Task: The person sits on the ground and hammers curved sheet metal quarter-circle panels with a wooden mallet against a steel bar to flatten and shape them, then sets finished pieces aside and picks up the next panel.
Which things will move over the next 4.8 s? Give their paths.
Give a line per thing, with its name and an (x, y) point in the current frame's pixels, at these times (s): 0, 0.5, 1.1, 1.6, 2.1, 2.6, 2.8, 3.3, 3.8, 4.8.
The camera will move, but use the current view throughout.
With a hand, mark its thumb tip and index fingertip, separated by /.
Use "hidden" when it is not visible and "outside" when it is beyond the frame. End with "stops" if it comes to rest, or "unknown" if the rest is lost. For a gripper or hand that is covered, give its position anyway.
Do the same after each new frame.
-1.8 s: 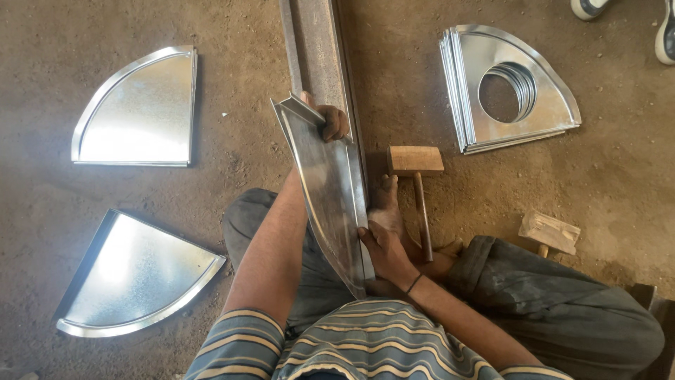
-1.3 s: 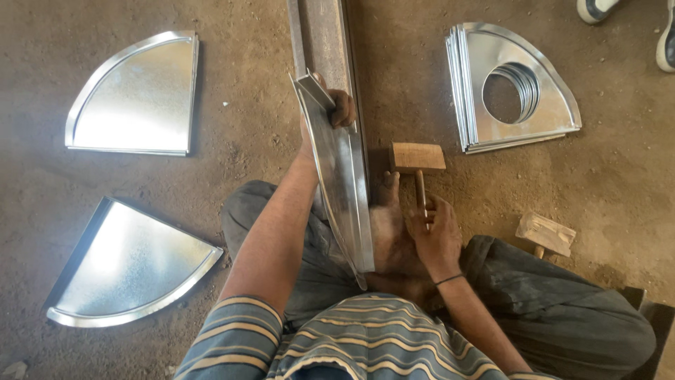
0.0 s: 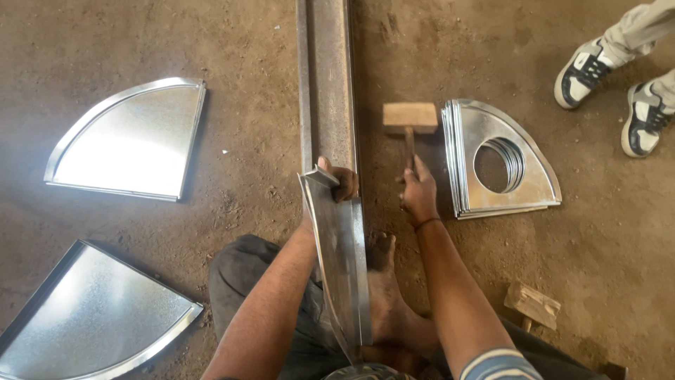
quarter-circle sheet metal panel: (337, 255) (340, 255) (338, 254) (339, 254) (342, 254) (344, 250) (343, 248) (346, 251) (354, 259) (338, 247)
wooden mallet: (409, 129) (420, 158) (443, 129) (444, 140) (433, 135) (430, 224) (430, 226) (446, 242) (492, 274) (422, 267)
left hand: (318, 161)/(335, 198) (324, 159)/(337, 197) (320, 159)/(336, 194) (322, 158)/(340, 192) (324, 156)/(337, 192) (328, 151)/(340, 184) (325, 144)/(340, 180) (337, 149)/(347, 185) (339, 154)/(356, 181) (323, 142)/(336, 181)
right hand: (409, 168)/(417, 152) (415, 199)/(422, 181) (433, 165)/(444, 152) (438, 183)/(449, 166) (429, 180)/(439, 162) (426, 269)/(433, 250) (428, 272)/(433, 254) (447, 297)/(440, 277) (446, 367)/(449, 345) (408, 313)/(407, 318)

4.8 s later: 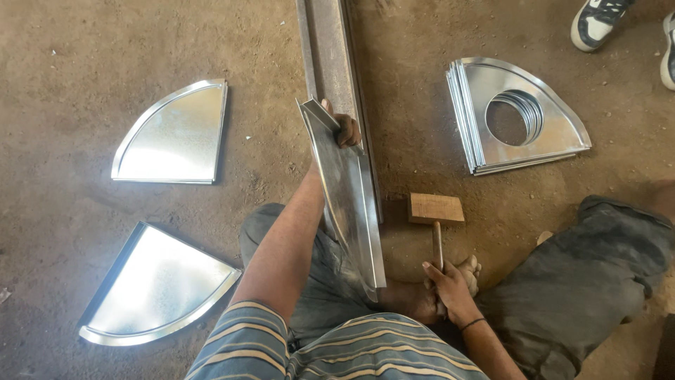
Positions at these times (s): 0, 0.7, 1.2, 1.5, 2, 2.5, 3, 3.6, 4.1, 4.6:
quarter-circle sheet metal panel: (346, 195) (352, 191) (348, 189) (344, 194) (343, 202) (347, 199) (316, 132) (335, 117) (296, 123) (289, 126)
wooden mallet: (437, 220) (430, 181) (424, 169) (449, 171) (454, 163) (408, 167) (377, 110) (385, 119) (381, 120) (381, 125)
left hand: (320, 100)/(337, 135) (328, 104)/(342, 129) (329, 98)/(342, 136) (322, 101)/(339, 136) (321, 104)/(339, 146) (327, 109)/(342, 133) (347, 112)/(352, 121) (355, 180)/(351, 176) (330, 198)/(329, 195) (346, 209)/(353, 208)
right hand: (426, 265)/(427, 271) (441, 249)/(434, 255) (432, 235)/(425, 248) (454, 233)/(436, 238) (434, 218)/(424, 239) (405, 219)/(401, 229) (361, 178)/(373, 167) (365, 178)/(382, 168) (362, 195)/(383, 185) (370, 201)/(381, 194)

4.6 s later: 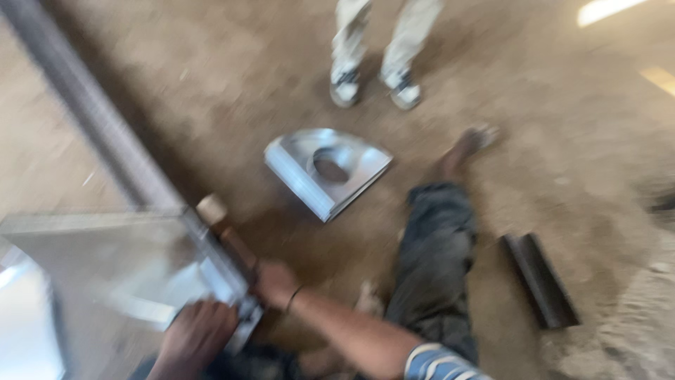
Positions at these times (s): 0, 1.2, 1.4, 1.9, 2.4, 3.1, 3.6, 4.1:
quarter-circle sheet metal panel: (121, 272) (153, 250) (152, 249) (159, 261) (162, 269) (153, 271) (144, 262) (151, 269)
wooden mallet: (220, 224) (222, 232) (237, 236) (386, 262) (389, 255) (378, 230) (302, 274) (247, 253)
left hand: (224, 313)/(230, 308) (230, 312)/(217, 323) (231, 314)/(217, 323) (232, 317)/(219, 323) (234, 319)/(222, 323) (230, 324)/(221, 329) (227, 322)/(220, 328) (233, 331)/(225, 329)
right hand: (246, 291)/(254, 279) (247, 295)/(254, 289) (262, 305)/(271, 303) (335, 330)/(332, 336) (346, 311)/(341, 319) (353, 297)/(346, 312) (332, 310)/(331, 335) (260, 310)/(274, 314)

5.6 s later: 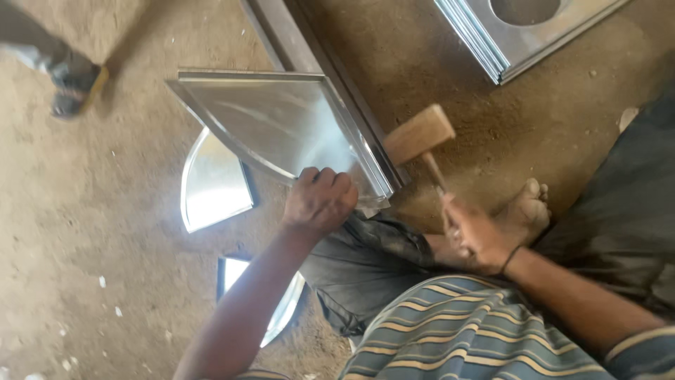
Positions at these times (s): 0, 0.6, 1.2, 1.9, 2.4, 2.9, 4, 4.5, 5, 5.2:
quarter-circle sheet metal panel: (287, 127) (291, 126) (289, 128) (301, 131) (303, 142) (300, 135) (305, 138) (305, 143) (310, 140) (308, 139)
wooden mallet: (423, 148) (431, 99) (475, 109) (475, 140) (452, 149) (587, 95) (453, 112) (383, 101) (476, 75) (421, 68)
left hand: (345, 192)/(340, 200) (346, 194)/(341, 203) (348, 198)/(347, 202) (353, 197)/(347, 208) (349, 210)/(347, 217) (354, 206)/(349, 214) (350, 219)/(351, 217) (356, 218)/(353, 225) (358, 220)/(356, 227) (359, 214)/(357, 221)
right hand: (452, 199)/(453, 225) (477, 156)/(457, 165) (462, 176)/(451, 200) (469, 210)/(463, 234) (457, 209)/(455, 236) (472, 153)/(450, 163) (450, 172)/(448, 201) (427, 145)/(420, 158) (438, 143)/(425, 167) (421, 133)/(414, 158)

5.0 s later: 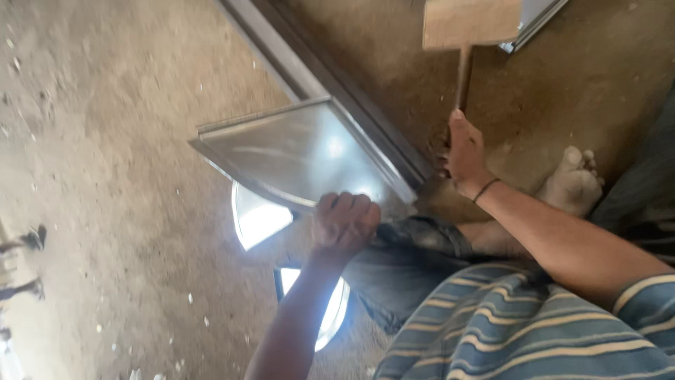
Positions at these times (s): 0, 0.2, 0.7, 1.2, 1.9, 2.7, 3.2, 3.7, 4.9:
quarter-circle sheet metal panel: (306, 150) (304, 149) (305, 150) (304, 150) (300, 139) (290, 128) (293, 129) (307, 159) (324, 190)
wooden mallet: (468, 40) (408, 50) (378, 51) (376, 90) (461, 60) (443, 103) (420, 152) (398, 118) (443, 117)
left hand: (366, 214)/(364, 220) (367, 208)/(364, 215) (368, 213)/(364, 214) (366, 211)/(365, 214) (355, 202)/(353, 202) (342, 182)/(344, 186) (343, 182)/(345, 188) (371, 215)/(369, 223) (319, 241)/(294, 231)
right hand: (443, 119)/(437, 146) (422, 114)/(424, 139) (404, 101)/(407, 119) (413, 123)/(420, 147) (450, 141)/(449, 162) (468, 169)/(469, 196) (461, 192)/(466, 216) (440, 161)/(442, 185) (451, 169)/(463, 179)

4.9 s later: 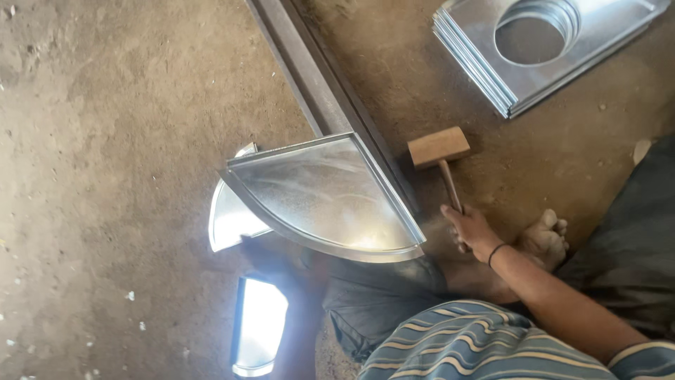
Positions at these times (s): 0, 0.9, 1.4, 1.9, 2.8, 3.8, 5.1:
quarter-circle sheet metal panel: (329, 196) (316, 161) (323, 157) (320, 157) (317, 165) (332, 165) (328, 160)
wooden mallet: (442, 158) (439, 160) (441, 157) (442, 159) (460, 164) (574, 78) (412, 107)
left hand: (312, 245)/(291, 229) (295, 175)/(289, 182) (305, 173)/(299, 184) (301, 176)/(299, 179) (295, 177)/(286, 179) (309, 178)/(304, 191) (307, 179)/(300, 185)
right hand: (441, 206)/(449, 218) (444, 213)/(456, 219) (446, 211)/(458, 218) (447, 213)/(456, 217) (463, 228)/(471, 234) (505, 201)/(493, 213) (444, 155)/(450, 179)

